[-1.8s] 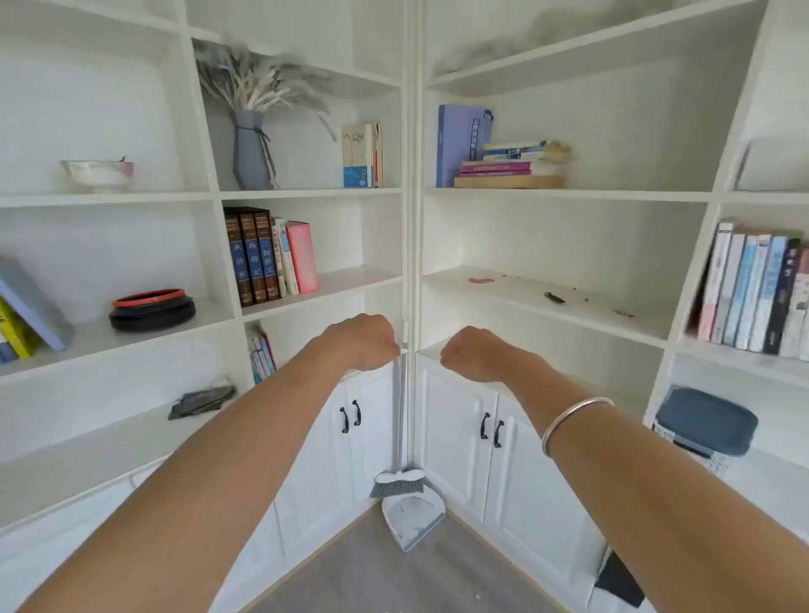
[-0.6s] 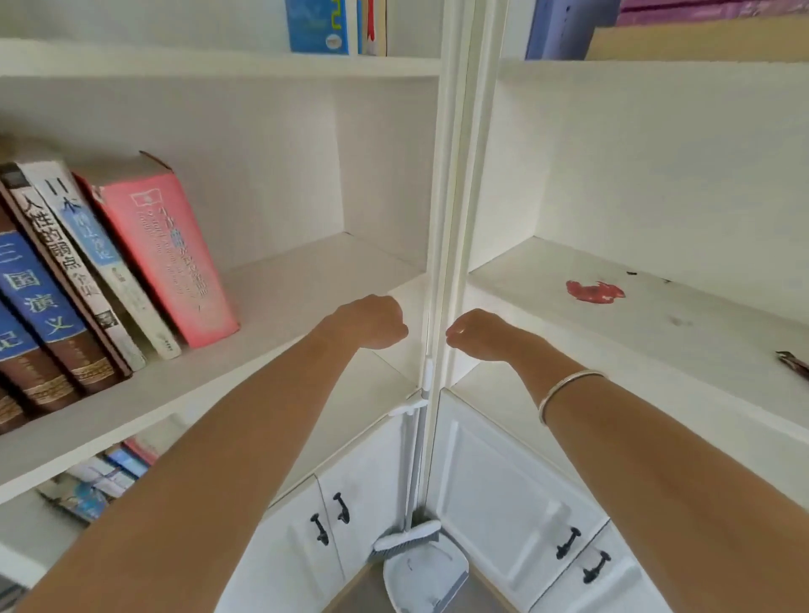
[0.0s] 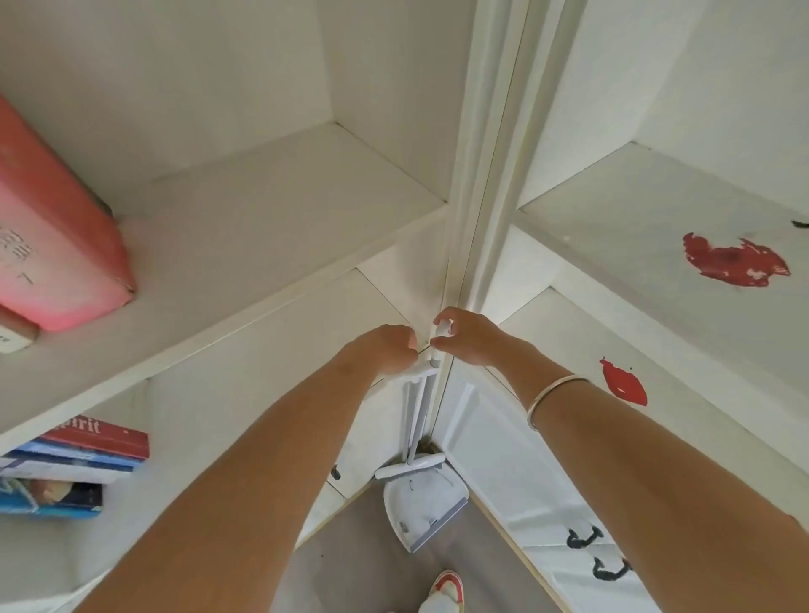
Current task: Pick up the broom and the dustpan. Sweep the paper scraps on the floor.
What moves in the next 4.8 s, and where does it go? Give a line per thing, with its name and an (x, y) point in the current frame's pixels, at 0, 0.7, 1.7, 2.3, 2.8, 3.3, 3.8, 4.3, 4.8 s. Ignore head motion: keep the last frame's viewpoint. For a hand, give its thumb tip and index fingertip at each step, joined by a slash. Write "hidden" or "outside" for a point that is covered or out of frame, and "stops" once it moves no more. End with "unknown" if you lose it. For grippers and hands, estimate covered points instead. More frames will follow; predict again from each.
white broom with grey bristles: (411, 466) (406, 447) outside outside outside outside outside outside outside
white long-handled dustpan: (423, 503) (416, 485) (428, 603) outside outside outside outside outside outside
left hand: (406, 351)/(406, 348) (448, 412)/(447, 397) outside outside outside outside outside/(530, 602) (550, 598)/(534, 567) outside/(534, 578)
right hand: (431, 341)/(435, 326) (453, 385)/(453, 392) outside outside outside outside outside outside outside

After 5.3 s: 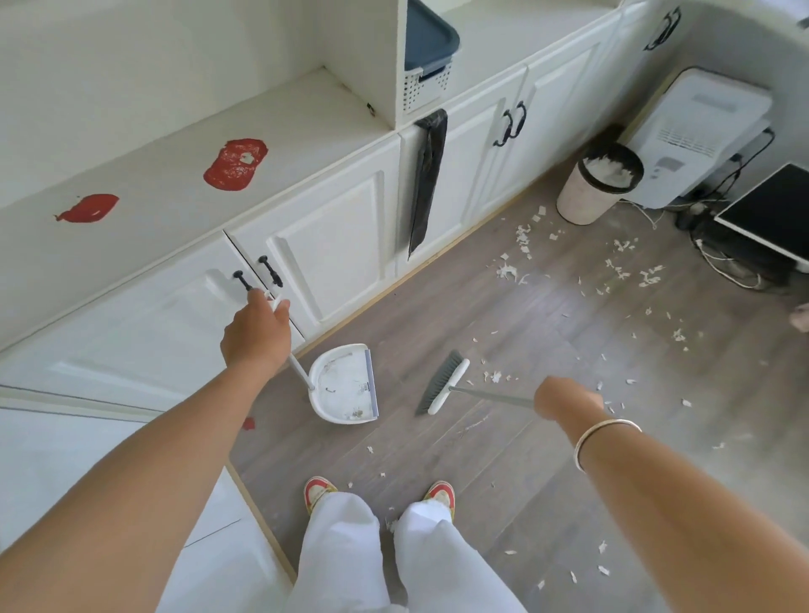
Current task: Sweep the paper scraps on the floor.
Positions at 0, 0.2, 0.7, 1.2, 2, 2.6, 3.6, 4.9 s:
white broom with grey bristles: (447, 386) (462, 384) (505, 328) (513, 265) (490, 353) (470, 535) outside (446, 488)
white long-handled dustpan: (343, 384) (361, 381) (414, 355) (449, 259) (457, 256) (457, 379) (452, 531) (516, 414)
left hand: (281, 299)/(262, 302) (300, 287)/(282, 287) (385, 258)/(370, 259) (455, 186)/(444, 187) (521, 211)/(513, 205) (554, 347)/(551, 334) (567, 497)/(552, 475) (632, 483)/(629, 468)
right hand: (553, 401)/(547, 397) (584, 369)/(585, 360) (614, 357)/(616, 362) (545, 339)/(541, 337) (484, 440)/(483, 454) outside outside (340, 512)/(332, 500)

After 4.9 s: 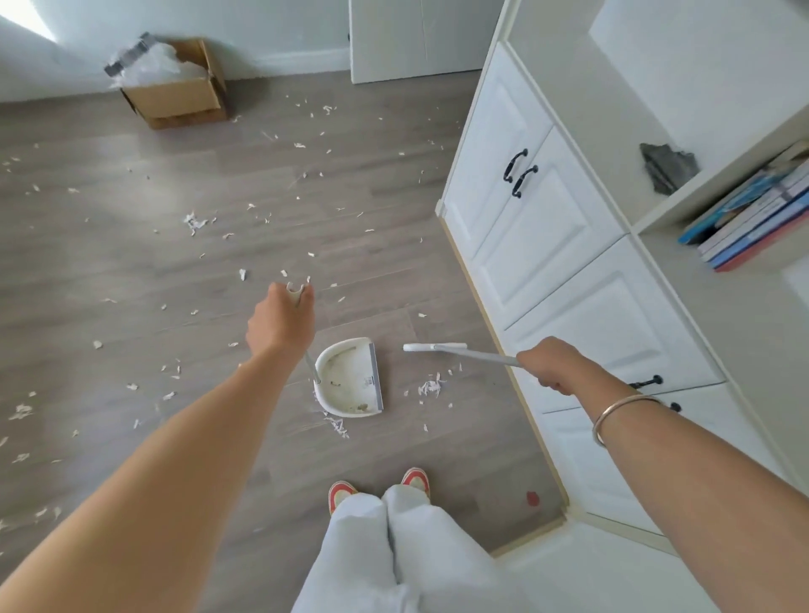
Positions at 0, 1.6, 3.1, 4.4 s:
white broom with grey bristles: (437, 348) (322, 403) (214, 424) (209, 413)
white long-handled dustpan: (349, 378) (243, 353) (133, 450) (101, 466)
clump of white paper scraps: (336, 423) (336, 423) (320, 422) (241, 450)
left hand: (303, 286)/(287, 299) (203, 260)/(195, 266) (113, 353)/(104, 362) (31, 372)/(22, 382)
right hand: (529, 362)/(539, 371) (374, 448)/(366, 450) (262, 469)/(254, 482) (266, 435)/(271, 444)

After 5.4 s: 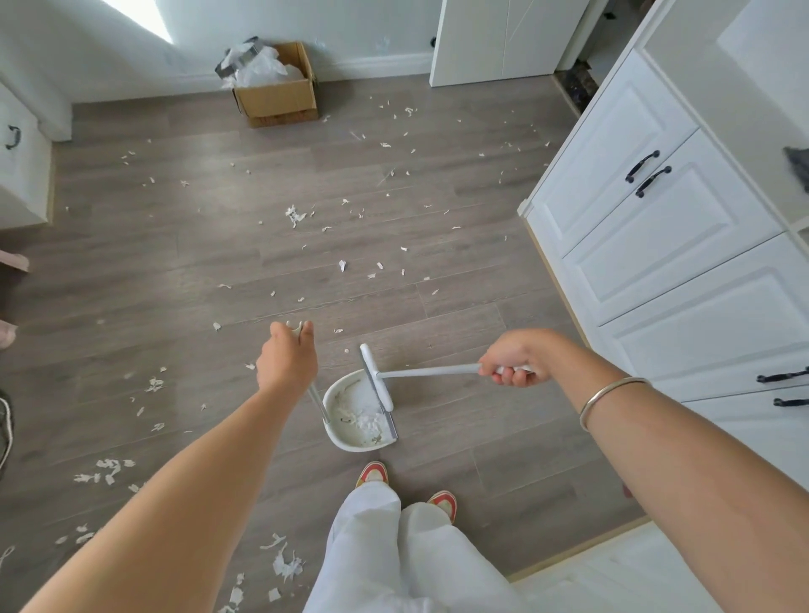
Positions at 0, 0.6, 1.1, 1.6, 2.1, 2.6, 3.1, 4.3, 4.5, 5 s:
white broom with grey bristles: (378, 375) (426, 319) (382, 359) (440, 336) (474, 361) (446, 354) (544, 357) (740, 365) (725, 358) (656, 315)
white long-handled dustpan: (358, 412) (373, 384) (380, 382) (395, 380) (441, 374) (439, 383) (483, 374) (620, 344) (610, 336) (570, 279)
clump of white paper scraps: (365, 426) (381, 395) (381, 393) (396, 392) (442, 388) (432, 397) (470, 388) (593, 359) (584, 352) (547, 298)
left hand: (304, 322)/(288, 340) (314, 319)/(304, 332) (343, 316)/(330, 317) (369, 313)/(367, 304) (429, 307)/(416, 312) (417, 323)/(401, 320) (459, 316)/(445, 310) (599, 284)/(587, 275) (584, 273)/(568, 265) (543, 219)/(532, 212)
right hand: (487, 376)/(481, 378) (481, 365)/(484, 362) (478, 380)/(468, 381) (541, 367)/(531, 373) (539, 422)/(529, 418) (579, 408)/(567, 404) (632, 444)/(616, 440) (711, 397)/(709, 409) (692, 392)/(699, 398) (644, 352)/(641, 360)

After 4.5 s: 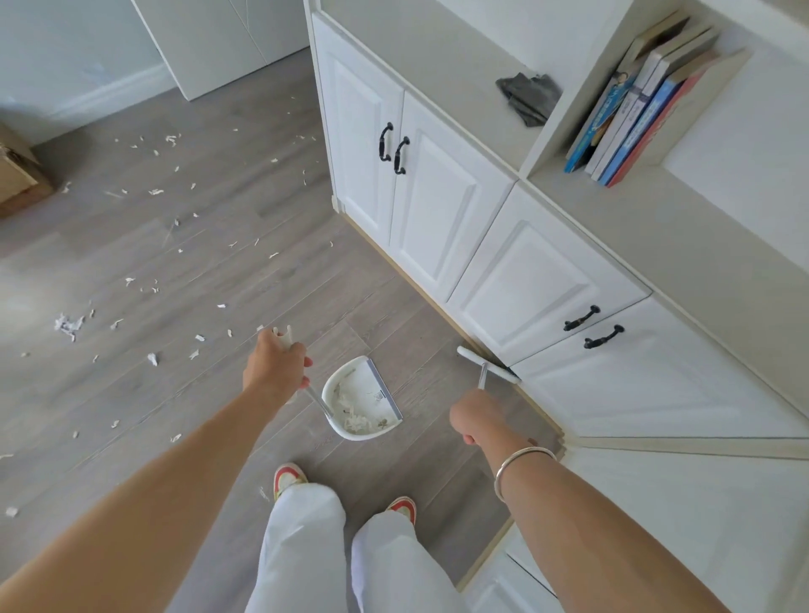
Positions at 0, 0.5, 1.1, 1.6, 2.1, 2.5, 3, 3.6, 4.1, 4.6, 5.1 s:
white broom with grey bristles: (487, 365) (413, 340) (250, 294) (186, 182) (237, 175) (132, 204) (72, 231) (124, 288) outside outside outside
white long-handled dustpan: (360, 399) (294, 350) (148, 314) (102, 270) (122, 195) (75, 217) (29, 309) (12, 343) outside outside outside
clump of white paper scraps: (355, 417) (285, 366) (142, 331) (102, 288) (130, 210) (87, 230) (45, 322) (29, 356) outside outside outside
left hand: (295, 345)/(284, 335) (227, 294)/(223, 282) (43, 270)/(54, 279) outside outside/(14, 212) outside outside outside outside outside outside
right hand: (469, 418)/(470, 429) (409, 394)/(411, 402) (278, 327)/(281, 334) (249, 214)/(255, 215) (273, 185)/(270, 192) (206, 199)/(199, 205) (123, 174)/(121, 173) (117, 211)/(119, 212) (29, 230)/(32, 229) outside outside

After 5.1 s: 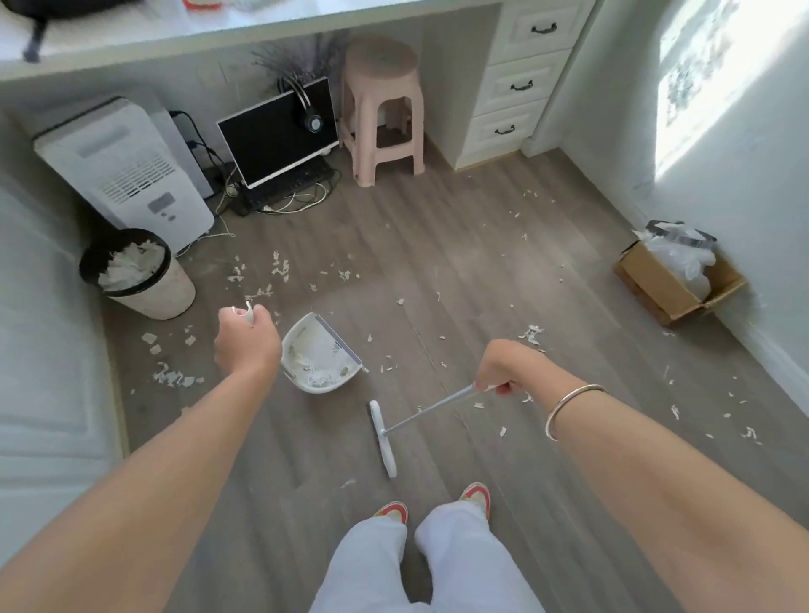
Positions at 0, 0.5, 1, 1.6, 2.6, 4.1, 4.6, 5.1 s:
white broom with grey bristles: (383, 435) (447, 412) (532, 368) (425, 327) (227, 348) (428, 314) (220, 304) (78, 293)
white long-handled dustpan: (319, 355) (384, 352) (455, 325) (379, 360) (218, 418) (321, 357) (208, 384) (122, 390)
clump of white paper scraps: (321, 373) (388, 369) (457, 343) (384, 377) (218, 437) (325, 372) (218, 398) (134, 401)
left hand: (253, 309)/(250, 319) (316, 314)/(308, 324) (390, 293)/(383, 304) (288, 342)/(282, 354) (102, 398)/(103, 407) (199, 334)/(214, 354) (43, 381)/(59, 401) outside
right hand: (483, 383)/(495, 387) (554, 367)/(561, 360) (638, 333)/(647, 325) (509, 283)/(520, 273) (318, 352)/(316, 354) (481, 233)/(478, 231) (306, 266)/(314, 265) (170, 278)/(180, 277)

